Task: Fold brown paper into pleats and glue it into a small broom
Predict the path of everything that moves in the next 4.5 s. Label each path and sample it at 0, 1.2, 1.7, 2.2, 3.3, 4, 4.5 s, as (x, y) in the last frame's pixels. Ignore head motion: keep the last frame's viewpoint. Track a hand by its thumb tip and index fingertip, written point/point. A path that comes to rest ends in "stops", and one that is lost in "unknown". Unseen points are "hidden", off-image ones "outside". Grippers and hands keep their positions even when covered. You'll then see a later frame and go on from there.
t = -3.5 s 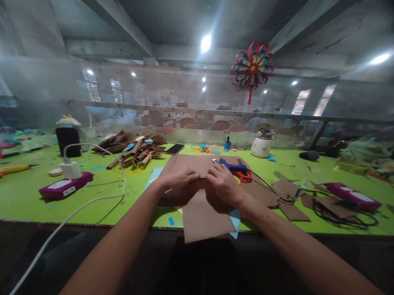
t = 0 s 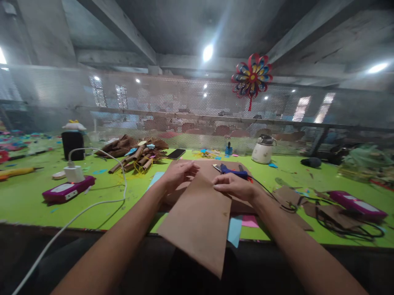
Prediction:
brown paper sheet: (200, 217) (203, 212) (203, 216) (206, 216) (205, 220) (204, 223) (204, 225)
right hand: (215, 189)/(213, 190) (210, 192)/(210, 194) (218, 193)/(215, 195) (213, 194)/(214, 195) (208, 188)/(208, 192) (208, 191)/(214, 196) (208, 194)/(210, 199)

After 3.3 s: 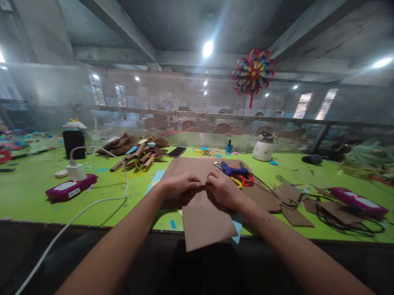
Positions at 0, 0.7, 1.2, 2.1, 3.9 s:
left hand: (204, 187)/(202, 192) (208, 191)/(207, 195) (209, 192)/(207, 196) (206, 190)/(198, 196) (198, 165)/(203, 171)
right hand: (209, 185)/(209, 189) (209, 188)/(215, 193) (209, 191)/(211, 196) (216, 185)/(225, 191) (212, 186)/(214, 191)

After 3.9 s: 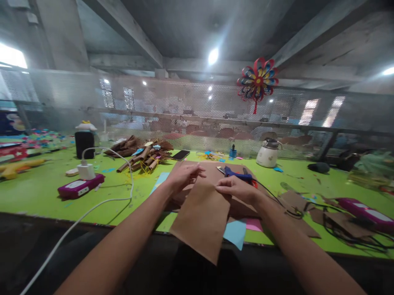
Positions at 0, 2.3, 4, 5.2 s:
left hand: (203, 168)/(207, 174) (195, 193)/(199, 195) (209, 187)/(209, 194) (211, 188)/(210, 192)
right hand: (216, 190)/(218, 195) (223, 197)/(218, 198) (214, 188)/(208, 189) (213, 184)/(219, 192)

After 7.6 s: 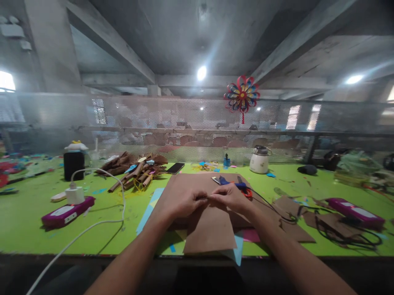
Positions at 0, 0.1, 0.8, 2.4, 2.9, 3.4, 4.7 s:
brown paper sheet: (211, 226) (210, 226) (211, 219) (204, 214) (203, 225) (208, 226) (210, 224)
right hand: (209, 198)/(210, 202) (209, 197)/(210, 203) (213, 194)/(216, 200) (214, 205)/(210, 204) (209, 203)/(213, 208) (211, 207)/(210, 208) (222, 210)/(220, 211)

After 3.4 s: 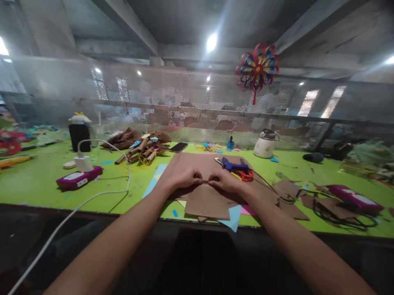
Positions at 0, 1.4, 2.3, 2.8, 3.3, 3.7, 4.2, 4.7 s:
left hand: (204, 183)/(202, 185) (193, 185)/(204, 186) (201, 171)/(199, 174) (203, 177)/(203, 182) (206, 178)/(201, 183) (208, 179)/(205, 184) (210, 178)/(206, 183) (207, 177)/(200, 184)
right hand: (210, 184)/(209, 185) (221, 187)/(219, 188) (218, 183)/(216, 185) (213, 175)/(209, 179) (214, 175)/(211, 176) (212, 172)/(213, 178) (213, 174)/(215, 178) (218, 171)/(219, 176)

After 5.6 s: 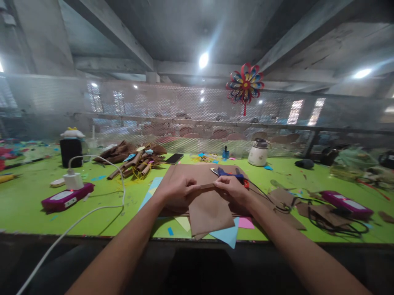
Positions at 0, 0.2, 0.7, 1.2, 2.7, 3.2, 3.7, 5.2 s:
brown paper sheet: (209, 209) (210, 211) (206, 218) (203, 220) (212, 211) (198, 204) (202, 210) (203, 208)
left hand: (202, 188)/(194, 196) (204, 192)/(201, 198) (205, 197)/(199, 200) (206, 197)/(201, 204) (201, 188)/(208, 190) (194, 173)/(196, 174) (202, 194)/(202, 194) (188, 198)/(196, 197)
right hand: (214, 184)/(217, 189) (211, 189)/(213, 194) (208, 196)/(210, 202) (206, 197)/(212, 204) (212, 190)/(203, 187) (210, 185)/(208, 186) (203, 193)/(203, 197) (217, 197)/(215, 199)

